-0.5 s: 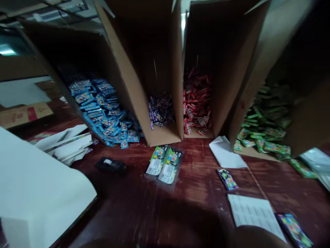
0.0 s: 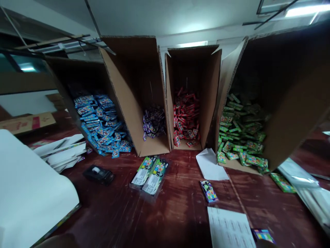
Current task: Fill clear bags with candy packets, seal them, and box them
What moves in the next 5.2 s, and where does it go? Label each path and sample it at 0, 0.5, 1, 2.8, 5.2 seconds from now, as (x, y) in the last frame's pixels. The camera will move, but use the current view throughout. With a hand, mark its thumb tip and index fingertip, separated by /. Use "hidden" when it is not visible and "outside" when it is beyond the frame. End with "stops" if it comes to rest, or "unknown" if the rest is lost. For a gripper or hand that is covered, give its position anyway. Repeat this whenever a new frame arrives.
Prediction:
cardboard carton of purple candy: (147, 100) (147, 100) (147, 100) (134, 97) (143, 106)

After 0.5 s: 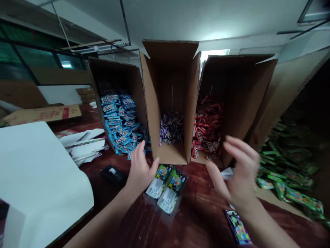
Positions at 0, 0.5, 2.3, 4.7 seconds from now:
cardboard carton of purple candy: (171, 107) (171, 107) (168, 105) (168, 113)
left hand: (154, 156)/(145, 144) (175, 173)/(174, 165) (174, 177)/(173, 171) unknown
right hand: (201, 153)/(213, 134) (148, 90)/(152, 85) (138, 61)/(156, 50) (193, 203)/(185, 192)

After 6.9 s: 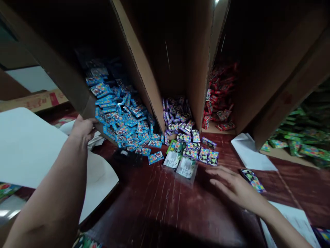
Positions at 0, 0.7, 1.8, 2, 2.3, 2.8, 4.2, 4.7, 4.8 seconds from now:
cardboard carton of blue candy: (101, 83) (122, 111) stops
clear bag with green printed card: (188, 165) (188, 187) (193, 204) (188, 206) (187, 208) (188, 194) (199, 191) stops
blue candy packet: (155, 158) (155, 158) (155, 158) (155, 158) (155, 158) (155, 158) (217, 182) (216, 184) (218, 185)
purple candy packet: hidden hidden hidden hidden hidden hidden (229, 180) (231, 187) (230, 188)
left hand: (98, 111)/(85, 105) (183, 171)/(177, 157) (188, 199)/(181, 186) (193, 200)/(195, 188) (193, 201)/(199, 196) (186, 185)/(186, 183) (218, 181)/(216, 163) (216, 193)/(220, 169) (218, 195)/(222, 171)
right hand: (213, 181)/(206, 172) (193, 227)/(187, 212) (191, 188)/(190, 176) (193, 190)/(192, 177) (201, 192)/(206, 193) (193, 183)/(193, 182) (235, 196)/(232, 174) (233, 204)/(228, 174) (232, 204)/(226, 174)

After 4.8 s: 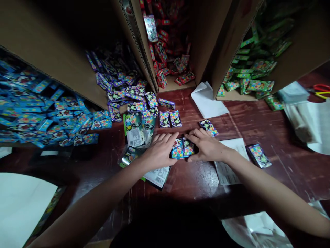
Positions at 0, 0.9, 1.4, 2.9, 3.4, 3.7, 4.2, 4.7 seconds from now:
clear bag with green printed card: (150, 170) (148, 171) (143, 171) hidden hidden hidden (155, 161) (155, 161)
blue candy packet: (177, 149) (176, 149) (172, 162) hidden hidden hidden hidden hidden
purple candy packet: (188, 147) (189, 149) (182, 161) hidden hidden hidden hidden hidden
red candy packet: hidden hidden hidden hidden hidden hidden (182, 105) (189, 105)
red candy packet: hidden hidden hidden hidden hidden hidden (176, 115) (191, 129)
left hand: (177, 158)/(179, 134) (144, 181)/(160, 156) (146, 182)/(146, 159) unknown
right hand: (189, 161)/(184, 136) (187, 165)/(183, 139) (177, 173)/(172, 153) (154, 56)/(156, 18) (158, 49)/(158, 29) (164, 47)/(163, 39) (182, 119)/(186, 96) (218, 98)/(216, 92)

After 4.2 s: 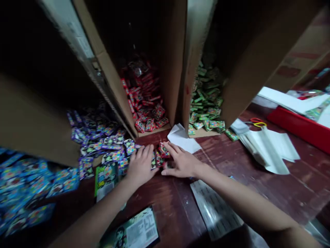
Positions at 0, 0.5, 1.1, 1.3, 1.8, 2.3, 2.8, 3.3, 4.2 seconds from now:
clear bag with green printed card: (131, 231) (131, 231) (131, 231) (131, 231) (131, 231) outside outside outside outside
red candy packet: (164, 152) (171, 149) (180, 210) (176, 224) (182, 233) (177, 227) (171, 241) (170, 243) hidden
red candy packet: (160, 161) (176, 175) stops
green candy packet: hidden hidden (196, 232) (198, 231) (194, 230) (190, 230) (183, 243) (182, 241) (174, 238)
left hand: (162, 166)/(159, 146) (174, 154)/(170, 139) (174, 218)/(180, 193) (166, 211)/(187, 194) (183, 245)/(185, 201) outside/(157, 213) outside/(152, 221) outside/(151, 224) outside/(149, 222)
right hand: (166, 166)/(167, 142) (195, 138)/(193, 133) outside/(189, 224) (202, 246)/(191, 210) outside/(188, 199) (183, 247)/(179, 205) outside/(172, 216) outside/(166, 211) outside/(173, 223)

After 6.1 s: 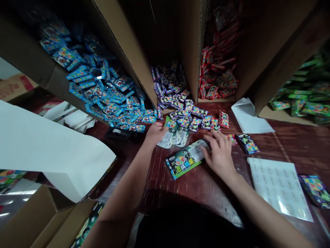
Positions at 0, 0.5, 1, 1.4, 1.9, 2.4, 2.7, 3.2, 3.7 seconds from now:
clear bag with green printed card: (187, 159) (185, 152) stops
clear bag with green printed card: (170, 133) (162, 137) (210, 176) (216, 177) (204, 178) (197, 163) (197, 163) (197, 163) (205, 173)
blue candy packet: hidden hidden hidden hidden hidden (142, 118) (164, 115) (233, 187) (235, 188)
purple candy packet: hidden hidden hidden hidden (193, 124) (196, 121) (193, 126) (244, 156) (256, 171)
left hand: (168, 130)/(161, 125) (159, 136)/(160, 131) (206, 191)/(208, 168) (217, 168)/(212, 167) (184, 160)/(184, 158) (156, 121)/(143, 115) (168, 120)/(157, 104) (230, 206)/(235, 171) (199, 177)/(215, 173)
right hand: (202, 146)/(204, 137) (192, 139)/(192, 128) (224, 180)/(225, 183) (222, 169)/(222, 168) (209, 164)/(209, 166) (201, 128)/(191, 119) (199, 129)/(192, 119) (233, 157)/(242, 147) (246, 182)/(241, 154)

